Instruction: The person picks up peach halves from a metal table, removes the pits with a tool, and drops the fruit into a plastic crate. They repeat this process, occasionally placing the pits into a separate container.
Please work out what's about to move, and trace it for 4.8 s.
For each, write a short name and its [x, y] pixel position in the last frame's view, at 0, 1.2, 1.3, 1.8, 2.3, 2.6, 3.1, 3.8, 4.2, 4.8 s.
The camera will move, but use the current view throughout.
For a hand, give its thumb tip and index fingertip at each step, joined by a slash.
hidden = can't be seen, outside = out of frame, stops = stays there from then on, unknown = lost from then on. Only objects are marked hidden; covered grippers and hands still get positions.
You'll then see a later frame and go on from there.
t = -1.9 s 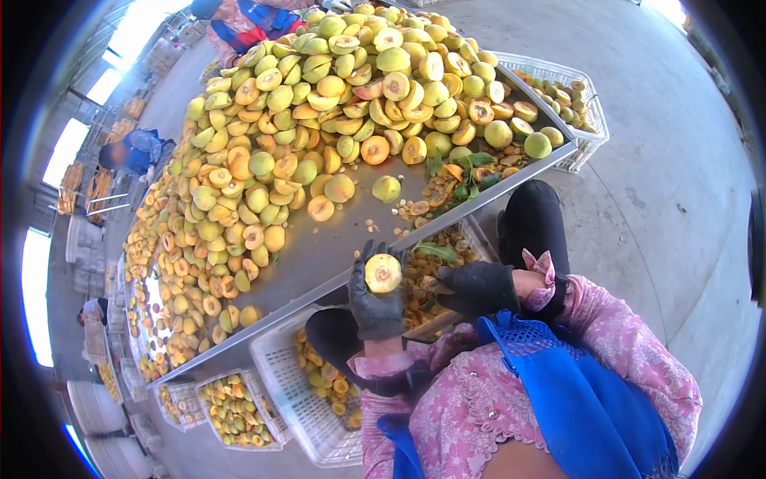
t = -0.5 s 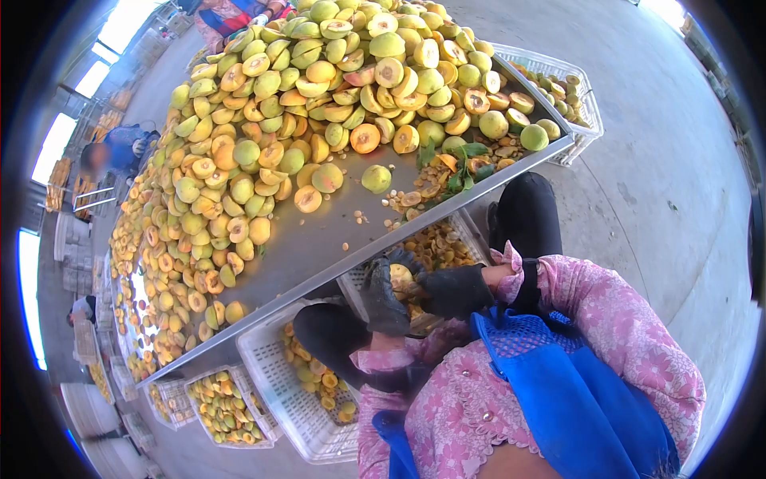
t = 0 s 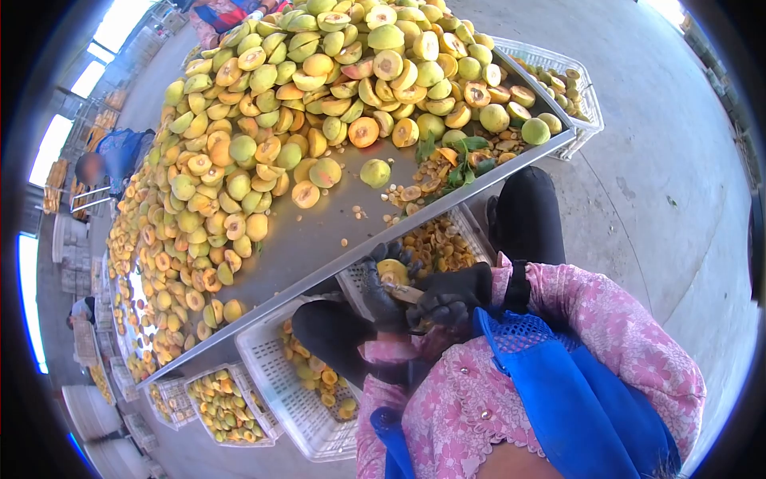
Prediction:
metal pitting tool: [406, 293] [432, 272] [429, 272] [405, 263] [403, 278] [401, 277] [398, 281] [394, 282] [387, 284] [383, 286]
yellow-orange peach half: [305, 194] [314, 201] [314, 209] [380, 256] [379, 280] [380, 280] [383, 280] [376, 277] [371, 280] [368, 281]
left hand: [369, 262]/[378, 246] [317, 208]/[306, 197] [317, 218]/[310, 207] [358, 249]/[375, 235] [350, 261]/[373, 238] [352, 263]/[372, 240] [360, 270]/[376, 247] [358, 270]/[363, 247] [354, 275]/[358, 254] [378, 272]/[364, 264]
right hand: [440, 323]/[418, 321] [445, 287]/[448, 287] [437, 283]/[443, 282] [413, 287]/[415, 288] [409, 303]/[409, 294] [408, 302]/[392, 281] [400, 308]/[384, 291] [394, 302]/[380, 285] [387, 298]/[377, 290] [390, 303]/[378, 293]

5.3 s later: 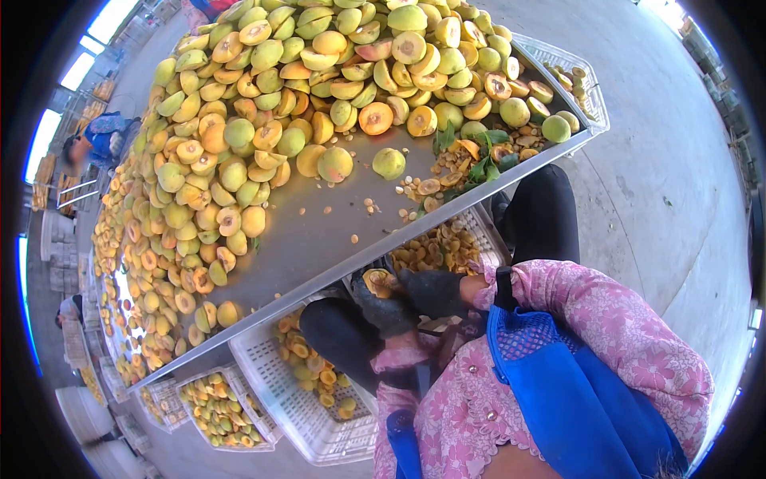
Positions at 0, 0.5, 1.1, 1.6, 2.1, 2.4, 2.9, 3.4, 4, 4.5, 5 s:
metal pitting tool: [391, 285] [406, 290] [411, 292] [416, 298] [430, 281] [440, 274] [454, 262] [449, 238] [428, 230] [426, 237] [436, 269]
yellow-orange peach half: [378, 283] [392, 286] [400, 285] [406, 285] [291, 351] hidden hidden hidden hidden hidden hidden
green-skinned peach half: [389, 163] [389, 163] [389, 163] [389, 163] [389, 163] [389, 163] [380, 166] [399, 248] [420, 242] [413, 240] [407, 270]
left hand: [393, 271]/[372, 264] [383, 275]/[383, 257] [384, 276]/[393, 264] [388, 273]/[399, 260] [271, 343]/[271, 321] [304, 251]/[285, 232] [383, 161]/[384, 144] [377, 233]/[397, 207] [431, 262]/[425, 231] [415, 256]/[410, 240] [398, 254]/[396, 231]
right hand: [406, 296]/[401, 285] [406, 298]/[412, 307] [421, 310]/[426, 318] [425, 315]/[430, 320] [460, 309]/[447, 310] [472, 297]/[449, 293] [472, 283]/[471, 279] [448, 262]/[448, 263] [433, 265]/[424, 253] [427, 259]/[420, 248] [444, 293]/[448, 278]

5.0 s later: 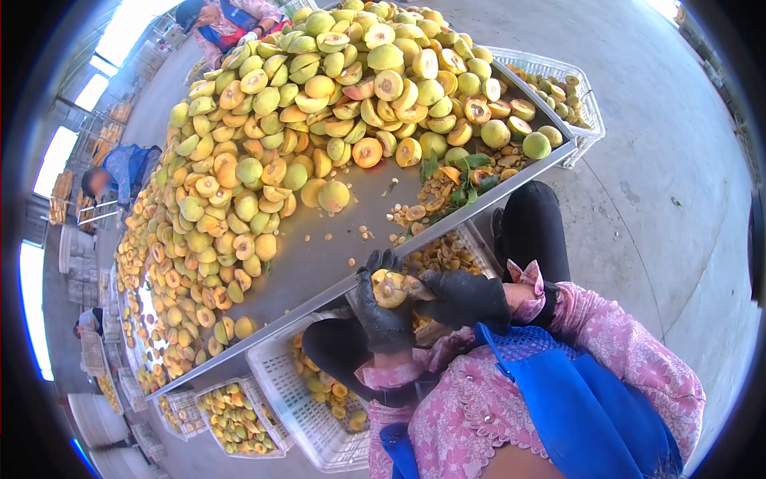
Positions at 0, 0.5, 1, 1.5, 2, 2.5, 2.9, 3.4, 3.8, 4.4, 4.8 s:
metal pitting tool: [414, 287] [411, 289] [409, 299] [408, 304] [409, 304] [411, 304] [410, 304] [419, 290] hidden hidden hidden
green peach half with red blush: [334, 196] [334, 196] [334, 196] [334, 196] [334, 196] [334, 196] [334, 196] [334, 196] [334, 196] [370, 194] [394, 190]
left hand: [379, 275]/[379, 255] [367, 275]/[383, 254] [373, 280]/[387, 266] [384, 288]/[380, 275] [377, 288]/[381, 274] [386, 286]/[396, 279] [385, 287]/[396, 278] [380, 294]/[373, 280] [268, 330]/[256, 328] [330, 203]/[325, 192] [400, 191]/[387, 175]
right hand: [420, 308]/[426, 295] [413, 311]/[395, 288] [409, 313]/[399, 303] [408, 315]/[412, 306] [417, 322]/[419, 317] [416, 319]/[426, 320] [416, 318]/[418, 327] [445, 320]/[437, 315] [466, 320]/[452, 315] [459, 310]/[456, 308] [459, 313]/[446, 310]

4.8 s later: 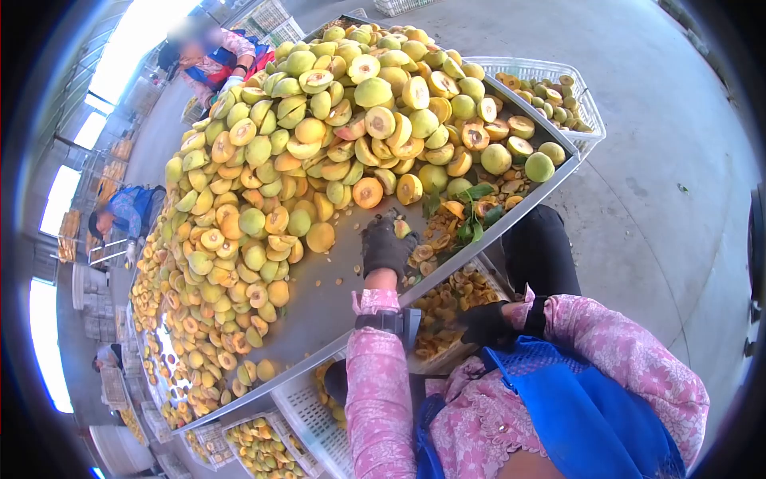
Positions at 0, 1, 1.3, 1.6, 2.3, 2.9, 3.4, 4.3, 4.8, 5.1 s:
metal pitting tool: hidden [427, 323] [432, 328] [438, 331] [431, 329] [440, 333] hidden hidden hidden hidden
green peach half with red blush: [399, 230] [404, 323] [410, 323] [425, 329] [417, 330] [429, 333] [423, 330] [413, 332] [408, 333] [388, 347]
left hand: [404, 231]/[390, 215] [397, 316]/[402, 301] [421, 318]/[415, 303] [429, 322]/[423, 306] [433, 324]/[415, 312] [440, 329]/[429, 317] [423, 325]/[411, 314] [412, 310]/[407, 301] [399, 323]/[392, 313] [389, 346]/[376, 332]
right hand: [474, 342]/[461, 340] [438, 340]/[435, 329] [440, 344]/[414, 326] [459, 344]/[426, 330] [443, 343]/[418, 329] [460, 352]/[457, 345] [446, 360]/[446, 352] [441, 345]/[444, 349] [452, 340]/[451, 345] [465, 334]/[465, 337]

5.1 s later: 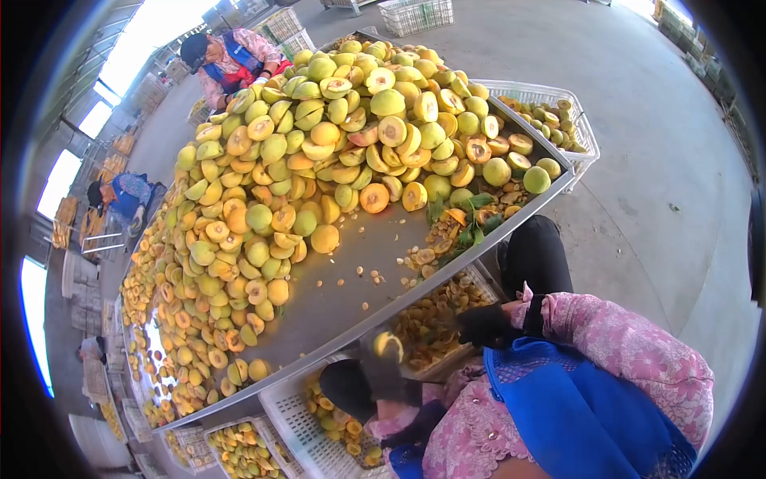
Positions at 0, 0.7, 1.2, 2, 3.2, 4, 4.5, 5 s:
metal pitting tool: hidden hidden [438, 317] [425, 318] [425, 330] [426, 343] [441, 328] [445, 327]
large orange peach half: [324, 238] [329, 230] [349, 294] [395, 316] [409, 330] [415, 330] [404, 341] hidden
left hand: [388, 346]/[376, 332] [340, 229]/[320, 222] [320, 285]/[342, 266] [411, 319]/[396, 298] [390, 328]/[392, 302] [402, 334]/[401, 308] [398, 336]/[386, 316] [260, 339]/[257, 334]
right hand: [463, 339]/[462, 342] [468, 342]/[467, 340] [450, 335]/[451, 333] [430, 341]/[432, 329] [432, 358]/[424, 342] [449, 363]/[436, 368] [456, 348]/[454, 356] [467, 336]/[464, 342]

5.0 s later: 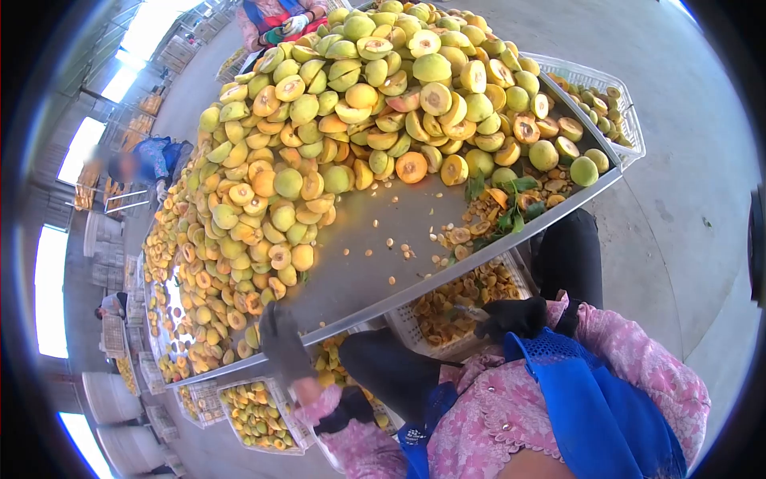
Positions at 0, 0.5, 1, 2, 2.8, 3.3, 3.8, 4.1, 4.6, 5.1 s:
metal pitting tool: [470, 313] [477, 303] [448, 305] [442, 312] [442, 338] [459, 326] [473, 316] [456, 299] [447, 295] [452, 322]
orange peach half: hidden [328, 223] [402, 293] [428, 308] [432, 319] [326, 366] hidden hidden hidden hidden
yellow-green peach half: hidden hidden [375, 278] [375, 278] [375, 278] [375, 278] [376, 265] [395, 290] [432, 323] [432, 325]
left hand: [280, 311]/[277, 304] [324, 227]/[319, 219] [389, 288]/[396, 262] [400, 297]/[418, 275] [400, 308]/[414, 295] [305, 357]/[311, 343] [384, 257]/[369, 256] [391, 276]/[389, 265] [409, 305]/[430, 285] [402, 306]/[428, 285]
right hand: [492, 325]/[487, 330] [482, 313]/[480, 317] [463, 326]/[467, 331] [446, 334]/[440, 318] [458, 355]/[453, 360] [493, 341]/[490, 333] [490, 330]/[485, 319] [459, 327]/[464, 320] [439, 325]/[438, 310] [459, 343]/[460, 325]

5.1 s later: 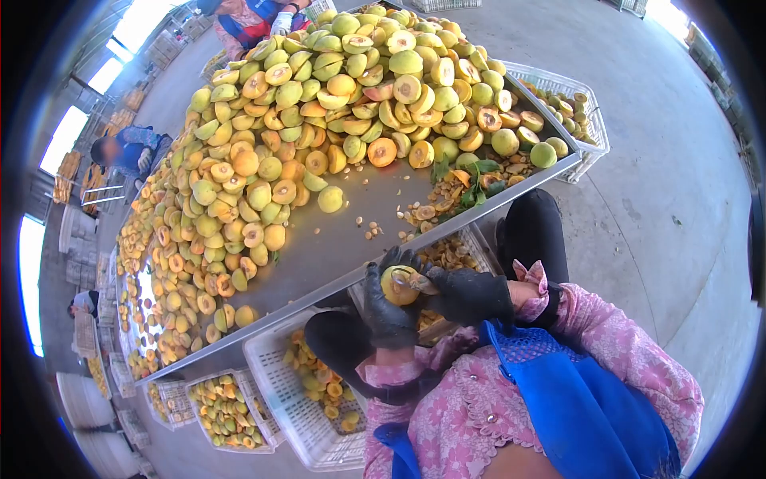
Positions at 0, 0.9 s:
left hand: [370, 269]/[395, 250] [395, 279]/[392, 271]
right hand: [427, 302]/[427, 287] [429, 321]/[423, 314]

